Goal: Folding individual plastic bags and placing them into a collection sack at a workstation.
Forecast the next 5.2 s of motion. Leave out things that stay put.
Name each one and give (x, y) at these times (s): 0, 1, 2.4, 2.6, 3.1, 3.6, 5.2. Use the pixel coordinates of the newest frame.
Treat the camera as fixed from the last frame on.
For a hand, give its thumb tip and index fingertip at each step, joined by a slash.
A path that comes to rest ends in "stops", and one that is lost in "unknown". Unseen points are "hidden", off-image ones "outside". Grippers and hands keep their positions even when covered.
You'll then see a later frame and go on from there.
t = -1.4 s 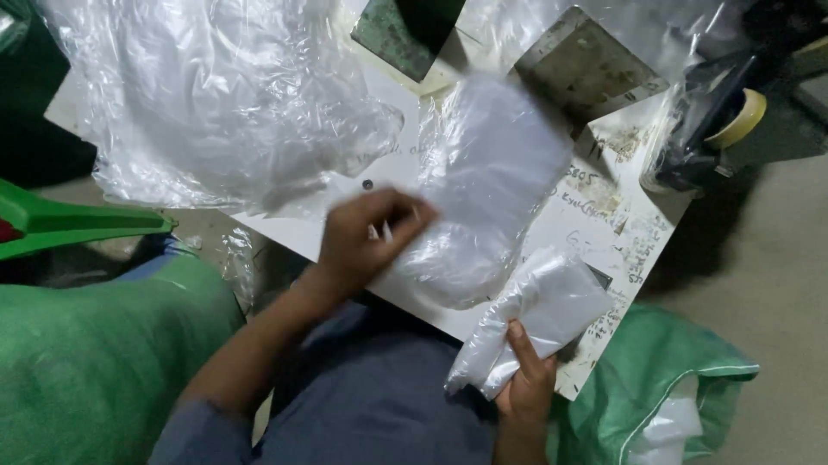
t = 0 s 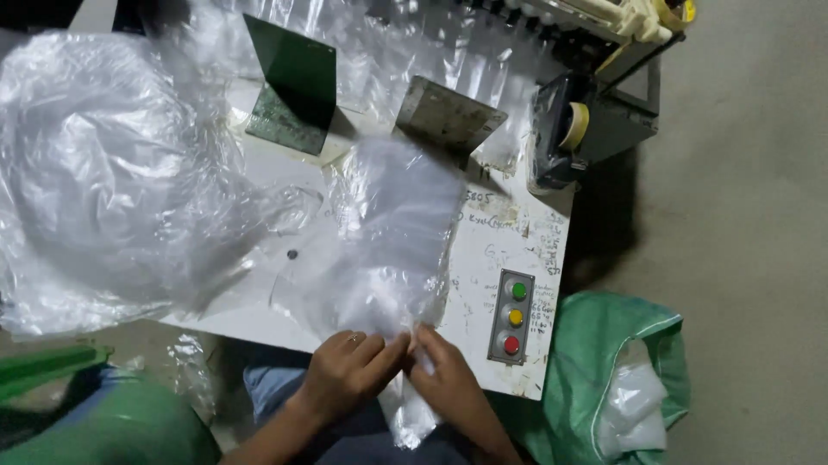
small folded bundle of clear plastic bags: (409, 400) (452, 301) (452, 301) (452, 301) (452, 301) (452, 301) (407, 277)
stack of translucent plastic bags: (386, 239) (392, 225) (414, 413) (397, 407) (398, 413) (419, 303) (392, 264)
left hand: (400, 345)/(404, 333) (210, 274)/(216, 240) outside/(372, 424) (362, 454)/(371, 416) (373, 418)/(368, 391) (399, 320)/(386, 281) (404, 290)/(401, 246)
right hand: (394, 358)/(399, 325) (540, 336)/(551, 328) (502, 330)/(501, 308) (489, 387)/(470, 360) (437, 381)/(385, 376) (432, 340)/(445, 315) (399, 254)/(424, 267)

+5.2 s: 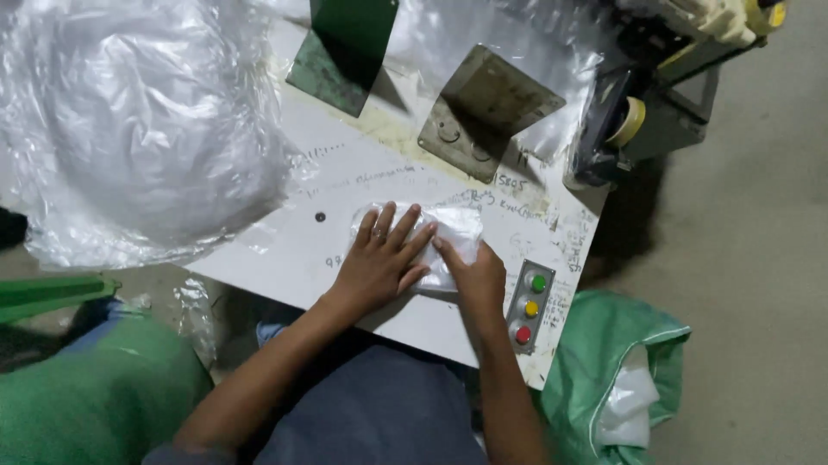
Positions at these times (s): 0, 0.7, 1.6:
small folded bundle of clear plastic bags: (433, 258) (454, 290) (407, 332)
stack of translucent plastic bags: (420, 243) (473, 269) (403, 310)
left hand: (430, 270)/(433, 227) (295, 378)/(348, 357) (355, 271)/(354, 274)
right hand: (432, 235)/(452, 251) (490, 315)/(498, 284) (455, 317)/(453, 304)

